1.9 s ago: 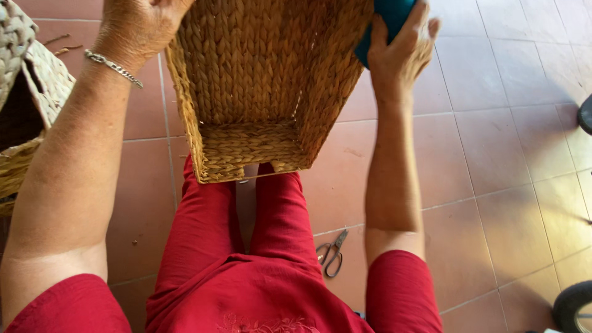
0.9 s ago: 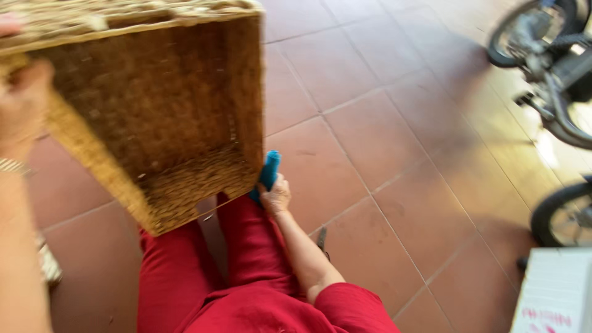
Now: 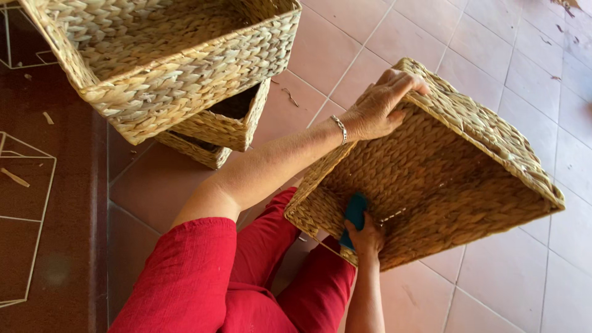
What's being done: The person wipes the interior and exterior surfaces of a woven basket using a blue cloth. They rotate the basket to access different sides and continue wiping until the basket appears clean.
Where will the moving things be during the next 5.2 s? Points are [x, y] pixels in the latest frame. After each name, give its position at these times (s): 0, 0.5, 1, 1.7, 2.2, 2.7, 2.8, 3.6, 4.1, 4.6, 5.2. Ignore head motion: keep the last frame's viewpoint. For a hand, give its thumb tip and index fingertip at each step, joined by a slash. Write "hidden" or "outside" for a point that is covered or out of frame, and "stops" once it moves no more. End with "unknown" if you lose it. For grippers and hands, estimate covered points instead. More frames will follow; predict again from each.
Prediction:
woven rectangular basket: [430, 176] [427, 172] [430, 168] [425, 175] [434, 196] [415, 195] [417, 196] [402, 206] [390, 214] stops
blue cloth: [354, 215] [357, 213] [341, 207] [342, 211] [339, 214] [336, 218] [334, 194] [358, 232] [352, 235] [348, 243] [326, 225]
left hand: [399, 110]/[425, 92] [396, 111]/[424, 93] [394, 266]/[396, 267] outside [374, 198]/[380, 179] [333, 164]/[342, 131] [333, 164]/[342, 132] [323, 176]/[333, 150] [324, 186]/[323, 165] [334, 237]/[328, 228] [325, 233]/[324, 226]
right hand: [344, 220]/[365, 208] [351, 221]/[371, 214] [334, 220]/[346, 207] [338, 221]/[349, 209] [331, 230]/[346, 217] [333, 222]/[352, 206] [327, 202]/[343, 188] [331, 234]/[364, 227] [359, 237]/[356, 232] [368, 247]/[354, 233] [345, 229]/[355, 225]

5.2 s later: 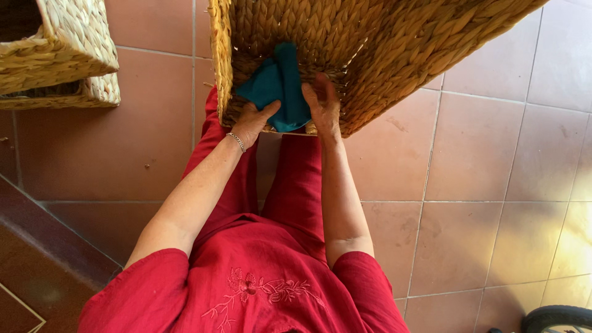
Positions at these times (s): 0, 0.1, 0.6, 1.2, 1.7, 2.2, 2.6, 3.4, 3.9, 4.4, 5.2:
woven rectangular basket: [338, 42] [338, 42] [338, 42] [338, 42] [338, 42] [338, 42] [338, 42] [338, 42] outside outside [356, 34]
blue cloth: [278, 90] [277, 90] [282, 96] [274, 92] [270, 94] [264, 81] [259, 78] [266, 71] [332, 66] [273, 57] [274, 94]
left hand: [279, 100]/[277, 91] [280, 99]/[280, 93] [276, 102]/[272, 93] [271, 106]/[259, 79] [276, 98]/[267, 88] [269, 87]/[272, 80] [257, 67]/[270, 70] outside outside outside [247, 3]/outside
right hand: [297, 86]/[309, 72] [281, 97]/[307, 72] [313, 101]/[322, 87] [288, 106]/[305, 88] [282, 113]/[287, 102] [268, 100]/[281, 66] [269, 106]/[264, 71] [268, 97]/[271, 69] [318, 88]/[337, 68] [277, 81]/[284, 53] [278, 119]/[283, 89]

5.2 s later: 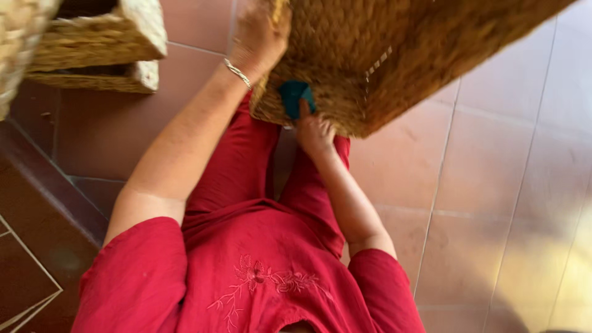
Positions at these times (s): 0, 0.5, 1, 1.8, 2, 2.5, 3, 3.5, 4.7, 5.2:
woven rectangular basket: [379, 46] [364, 60] [349, 73] [370, 76] [371, 74] [368, 75] [367, 72] [370, 65] outside outside
blue cloth: [296, 97] [298, 102] [343, 94] [284, 93] [286, 90] [338, 88] [283, 69] [276, 79] [347, 109] outside
right hand: [297, 121]/[304, 93] [279, 121]/[296, 111] [338, 105]/[353, 94] [289, 101]/[302, 77] [281, 119]/[287, 84] [332, 103]/[357, 87] [274, 67]/[287, 50] [287, 102]/[288, 69] [340, 116]/[357, 112] [585, 103]/outside

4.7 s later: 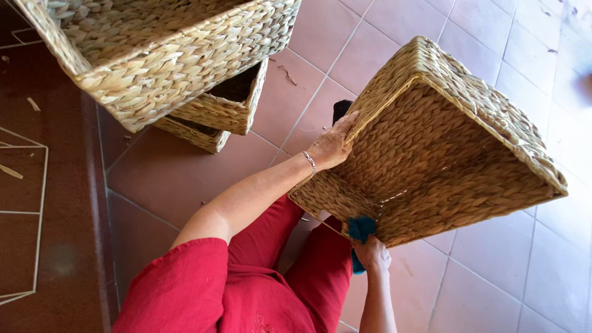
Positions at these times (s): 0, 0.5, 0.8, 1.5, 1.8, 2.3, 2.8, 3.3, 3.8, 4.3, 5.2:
woven rectangular basket: [427, 153] [429, 159] [445, 179] [428, 190] [406, 238] [332, 229] [350, 247] [353, 236] [354, 227] [352, 218] [355, 221]
blue cloth: [360, 233] outside outside [588, 278] outside outside [376, 307] [411, 197] [292, 223] [414, 165] [420, 171]
left hand: [350, 140]/[354, 108] [346, 147]/[350, 118] [338, 172]/[344, 145] [338, 184]/[348, 174] [320, 220]/[339, 197] [252, 223]/[267, 207] [284, 226]/[296, 198] [273, 231]/[288, 225] [261, 236]/[271, 195] [261, 243]/[276, 212] [251, 247]/[266, 216]
right hand: [353, 236]/[368, 239] [557, 293]/[590, 288] outside [528, 291]/[580, 268] outside/[533, 322] outside outside/[404, 314] [416, 216]/[426, 202] [318, 238]/[311, 215] [414, 184]/[426, 172] [421, 192]/[430, 178]

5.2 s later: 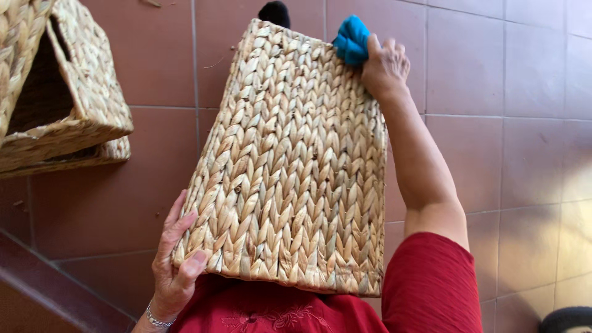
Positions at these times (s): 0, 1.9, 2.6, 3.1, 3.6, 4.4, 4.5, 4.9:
woven rectangular basket: [291, 162] [262, 146] [264, 159] [262, 160] [265, 159] [285, 180] stops
blue cloth: [352, 41] [340, 273] [340, 130] [337, 126] [331, 156] [348, 106] [347, 93] [351, 94]
left hand: [198, 252]/[195, 214] [165, 190]/[154, 162] [169, 189]/[157, 160] [169, 190]/[158, 160] [172, 182]/[162, 157] [220, 198]/[216, 193] [224, 191]/[222, 190] [224, 194]/[221, 200]
right hand: [363, 65]/[366, 43] [360, 284]/[361, 264] [337, 146]/[351, 118] [329, 147]/[351, 115] [334, 180]/[343, 153] [357, 124]/[365, 97] [356, 111]/[365, 85] [356, 111]/[368, 86]

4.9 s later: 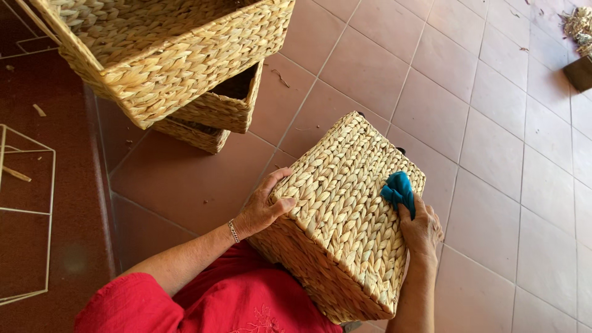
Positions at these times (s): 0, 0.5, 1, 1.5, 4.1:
woven rectangular basket: [342, 213] [341, 212] [342, 211] [342, 213] [347, 196]
blue cloth: [400, 192] [399, 190] [399, 190] [392, 198] [453, 278]
left hand: [295, 205]/[296, 205] [290, 201]/[291, 178] [291, 200]/[291, 182] [294, 202]/[295, 188] [325, 115]/[321, 105]
right hand: [400, 205]/[414, 193] [397, 203]/[415, 193] [397, 202]/[415, 193] [393, 217]/[405, 204] [464, 282]/[453, 281]

